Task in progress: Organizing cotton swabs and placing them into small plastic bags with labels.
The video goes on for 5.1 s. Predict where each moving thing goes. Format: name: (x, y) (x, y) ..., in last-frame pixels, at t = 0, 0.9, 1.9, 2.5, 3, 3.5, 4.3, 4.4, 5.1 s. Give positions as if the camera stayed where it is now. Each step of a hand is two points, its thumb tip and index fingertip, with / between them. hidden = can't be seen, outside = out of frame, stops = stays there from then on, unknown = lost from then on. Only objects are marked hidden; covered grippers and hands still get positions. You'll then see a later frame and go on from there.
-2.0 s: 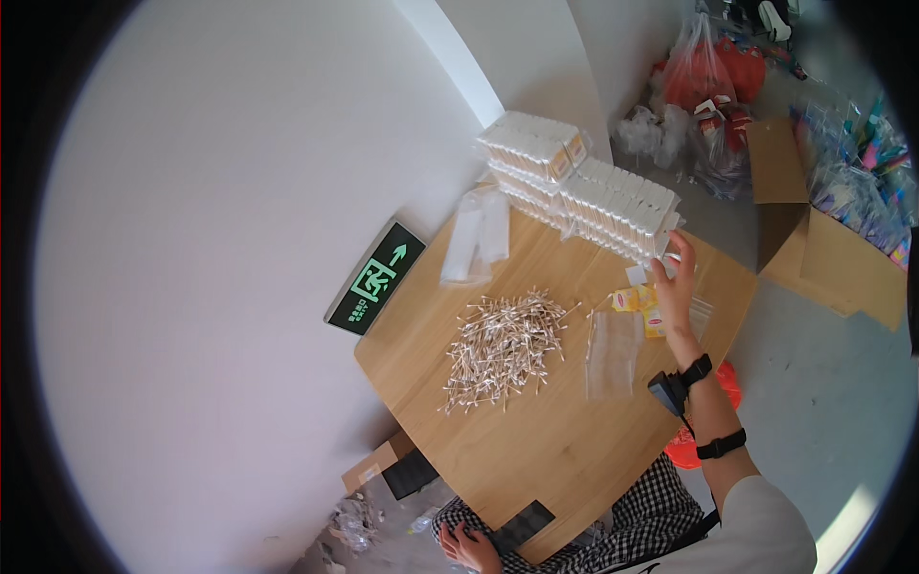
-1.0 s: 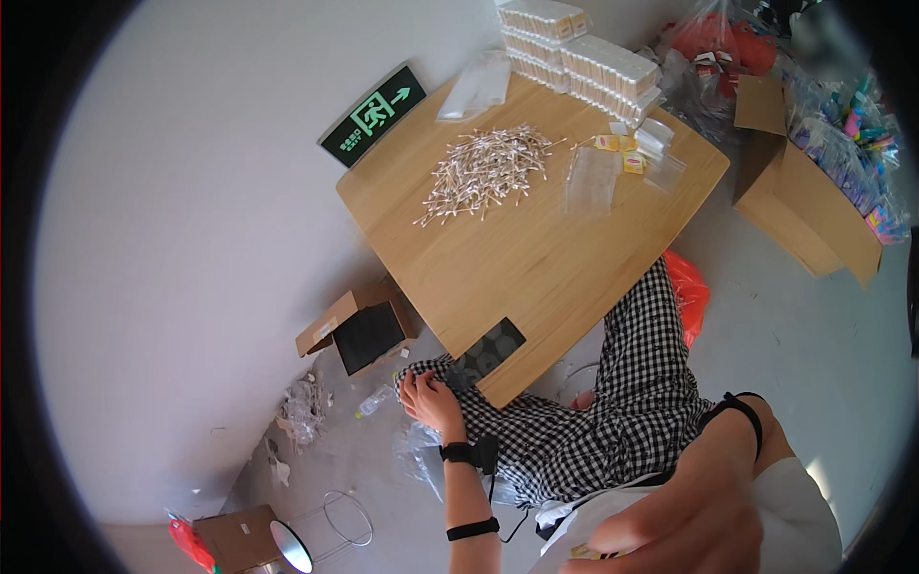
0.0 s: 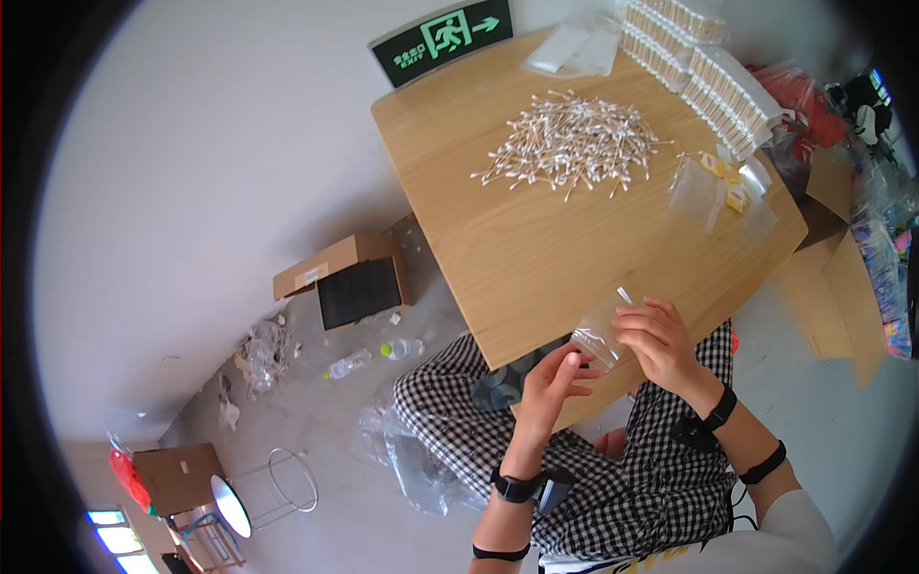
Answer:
small clear plastic bag: (600, 333) (586, 451) (600, 446) (590, 458) (557, 473) (471, 401) (498, 387) (499, 386) hidden
left hand: (573, 354)/(580, 344) (589, 454)/(591, 454) (599, 457)/(592, 463) (603, 462)/(588, 423) (584, 487)/(578, 452) (478, 404)/(465, 386) (503, 407)/(491, 359) (505, 407)/(493, 359) (622, 225)/(609, 183)
right hand: (629, 336)/(625, 336) (597, 468)/(592, 448) (599, 443)/(604, 436) (593, 451)/(597, 440) (582, 482)/(571, 480) (613, 438)/(594, 424) (644, 413)/(633, 391) (645, 412)/(634, 390) (660, 248)/(656, 228)

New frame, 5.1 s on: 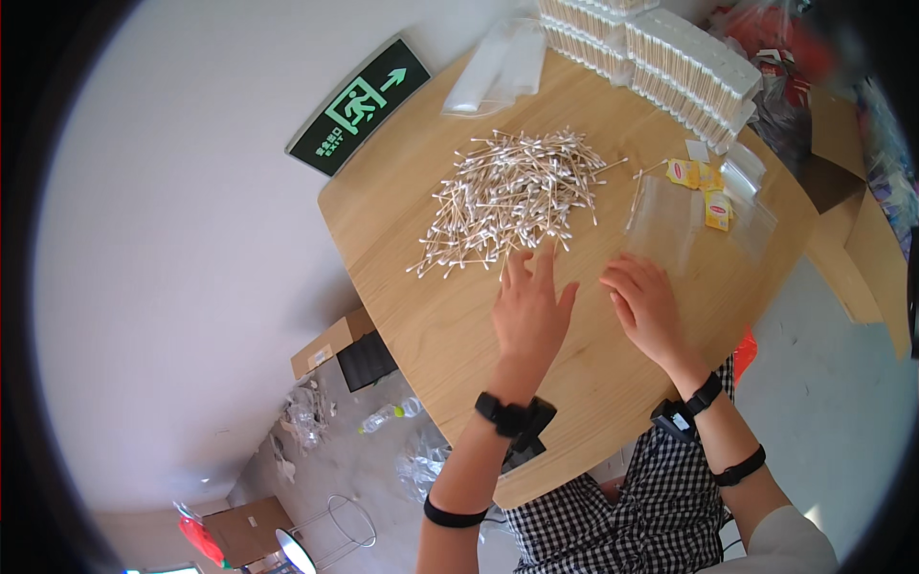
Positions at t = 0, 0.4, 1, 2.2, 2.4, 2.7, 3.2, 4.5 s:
small bunch of cotton swabs: hidden (552, 223) (536, 339) (556, 382) (562, 389) (570, 394) (574, 395) (560, 396)
left hand: (568, 288)/(543, 246) (563, 240)/(560, 218) (533, 385)/(502, 359) (576, 397)/(568, 361) (599, 402)/(566, 363) (610, 408)/(574, 370) (615, 404)/(578, 367) (595, 404)/(558, 369)
right hand: (620, 299)/(610, 280) (635, 283)/(630, 263) (600, 351)/(571, 323) (604, 356)/(587, 350) (607, 364)/(594, 360) (597, 297)/(588, 293) (579, 307)/(579, 307) (786, 321)/(782, 318)

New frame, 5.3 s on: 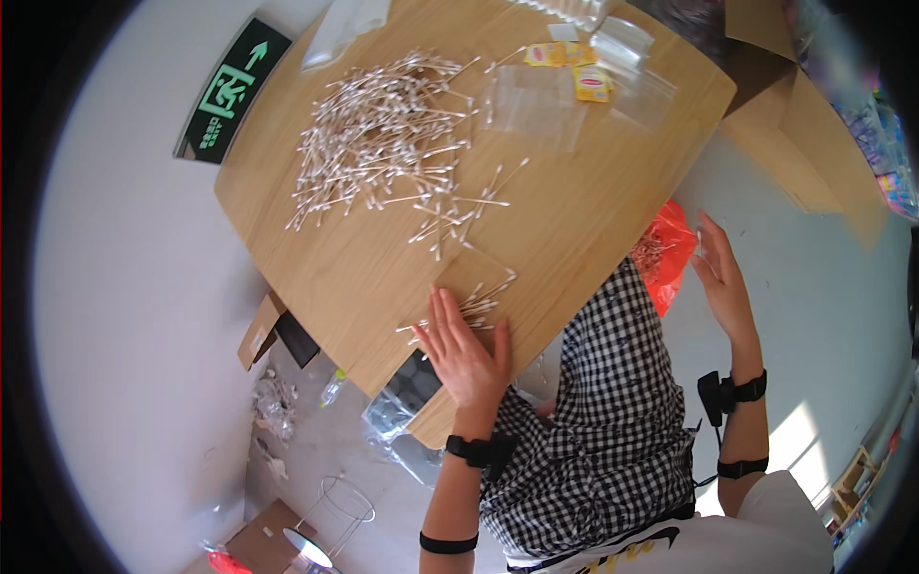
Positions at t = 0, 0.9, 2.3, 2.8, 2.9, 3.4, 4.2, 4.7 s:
small bunch of cotton swabs: (459, 314) (458, 312) (459, 318) (452, 308) (456, 313) (462, 318) (457, 321) (476, 333)
left hand: (498, 324)/(439, 294) (541, 322)/(452, 295) (539, 323)/(451, 295) (533, 312)/(443, 283) (540, 320)/(448, 289) (535, 335)/(444, 300) (535, 336)/(454, 305) (556, 355)/(466, 317)
right hand: (698, 256)/(700, 217) (505, 277)/(482, 270) (505, 264)/(483, 262) (529, 272)/(509, 265) (524, 276)/(505, 267) (493, 284)/(482, 281) (471, 274)/(461, 273) (512, 288)/(489, 275)

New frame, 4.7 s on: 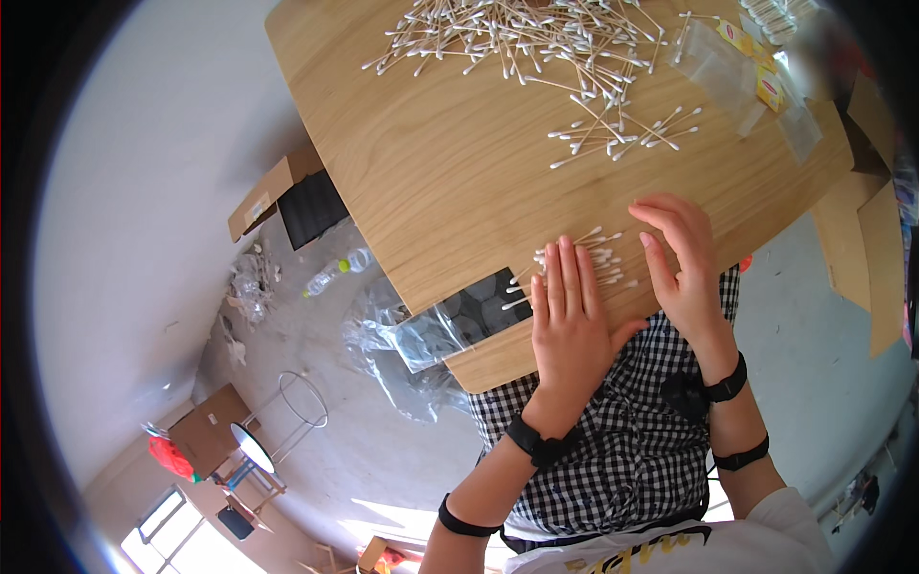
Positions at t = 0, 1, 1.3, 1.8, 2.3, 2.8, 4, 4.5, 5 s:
small bunch of cotton swabs: (577, 268) (571, 243) stops
left hand: (645, 321)/(571, 246) (626, 275)/(553, 210) (632, 282)/(558, 213) (561, 284)/(480, 230) (508, 280)/(503, 272) (533, 261)/(528, 255) (499, 296)/(494, 279) (505, 277)/(503, 272) (447, 301)/(444, 301)
right hand: (648, 237)/(637, 213) (660, 250)/(655, 229) (656, 253)/(649, 232) (630, 223)/(614, 197) (602, 222)/(605, 219) (609, 290)/(618, 289) (771, 278)/(771, 270) (584, 275)/(580, 269) (584, 269)/(580, 266)

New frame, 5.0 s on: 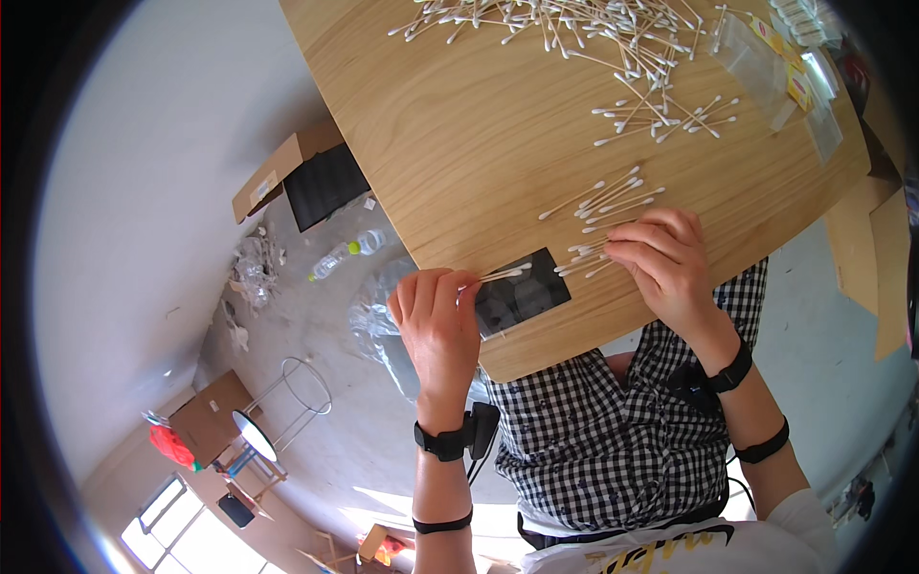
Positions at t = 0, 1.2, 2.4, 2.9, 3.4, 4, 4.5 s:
left hand: (474, 284)/(472, 283) (674, 263)/(601, 178) unknown
right hand: (620, 254)/(618, 250) (701, 218)/(698, 191) (642, 211)/(634, 161) (688, 188)/(652, 136) (724, 199)/(675, 141) (732, 219)/(701, 165) (724, 219)/(695, 169)

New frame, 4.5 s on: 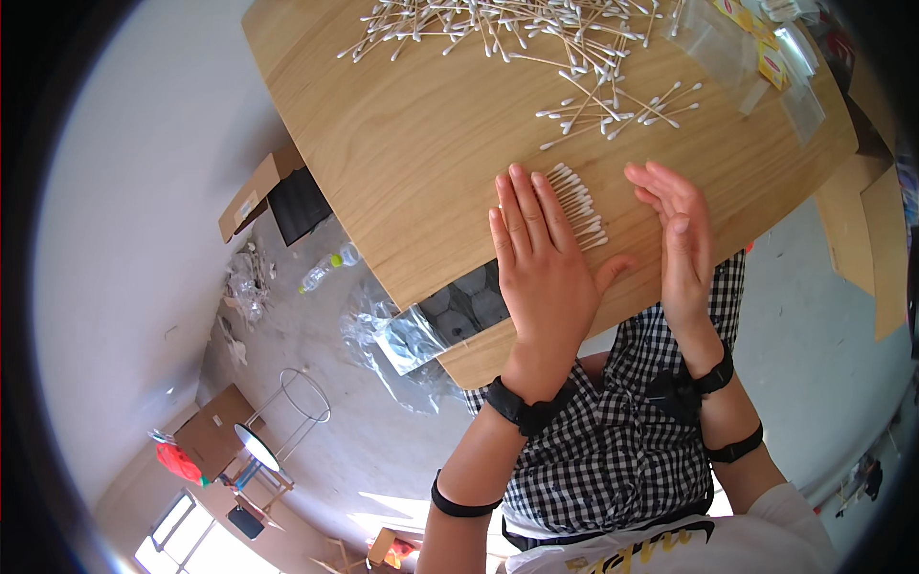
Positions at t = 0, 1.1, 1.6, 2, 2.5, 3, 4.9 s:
small bunch of cotton swabs: (556, 217) (556, 222) (564, 236) (562, 246) (559, 245) hidden (565, 240)
left hand: (631, 260)/(532, 178) (623, 252)/(539, 187) (631, 280)/(554, 200) (536, 280)/(472, 215) (533, 281)/(458, 205) unknown
right hand: (680, 215)/(651, 162) (605, 229)/(604, 213) (614, 227)/(615, 207) (658, 223)/(610, 172) (667, 201)/(605, 148) (640, 239)/(633, 256) (638, 226)/(617, 228)

